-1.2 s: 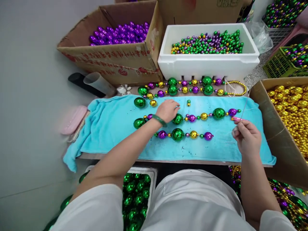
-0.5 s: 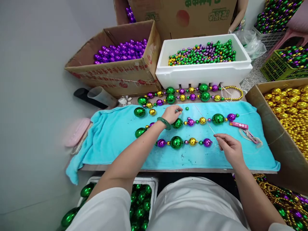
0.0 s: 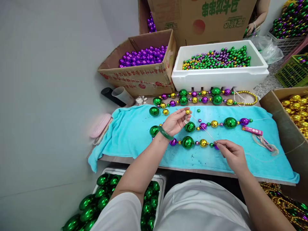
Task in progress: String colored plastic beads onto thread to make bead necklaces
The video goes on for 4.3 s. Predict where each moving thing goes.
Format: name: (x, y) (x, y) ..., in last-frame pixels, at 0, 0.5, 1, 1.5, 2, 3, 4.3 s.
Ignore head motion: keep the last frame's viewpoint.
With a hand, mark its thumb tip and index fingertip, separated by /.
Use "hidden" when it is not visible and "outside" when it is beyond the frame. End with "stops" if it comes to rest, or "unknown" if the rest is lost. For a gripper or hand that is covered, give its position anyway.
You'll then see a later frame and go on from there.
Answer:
small gold bead: (188, 112) (187, 111) (197, 119) (219, 136) (209, 143) (216, 145) (237, 141)
large green bead: (154, 112) (154, 112) (154, 112) (153, 111) (172, 113) (181, 115) (234, 132)
long beading needle with thread: (207, 132) (206, 132) (206, 131) (212, 125) (200, 134) (205, 135) hidden
left hand: (185, 112)/(189, 109) (185, 111)/(189, 109) (196, 121)/(195, 112) (158, 113)/(154, 108) (169, 108)/(168, 107) (180, 111)/(178, 106) (218, 134)/(217, 121)
right hand: (217, 145)/(214, 145) (218, 147)/(215, 146) (214, 144)/(212, 143) (222, 142)/(220, 140) (214, 148)/(212, 148) (221, 150)/(217, 150) (237, 143)/(236, 144)

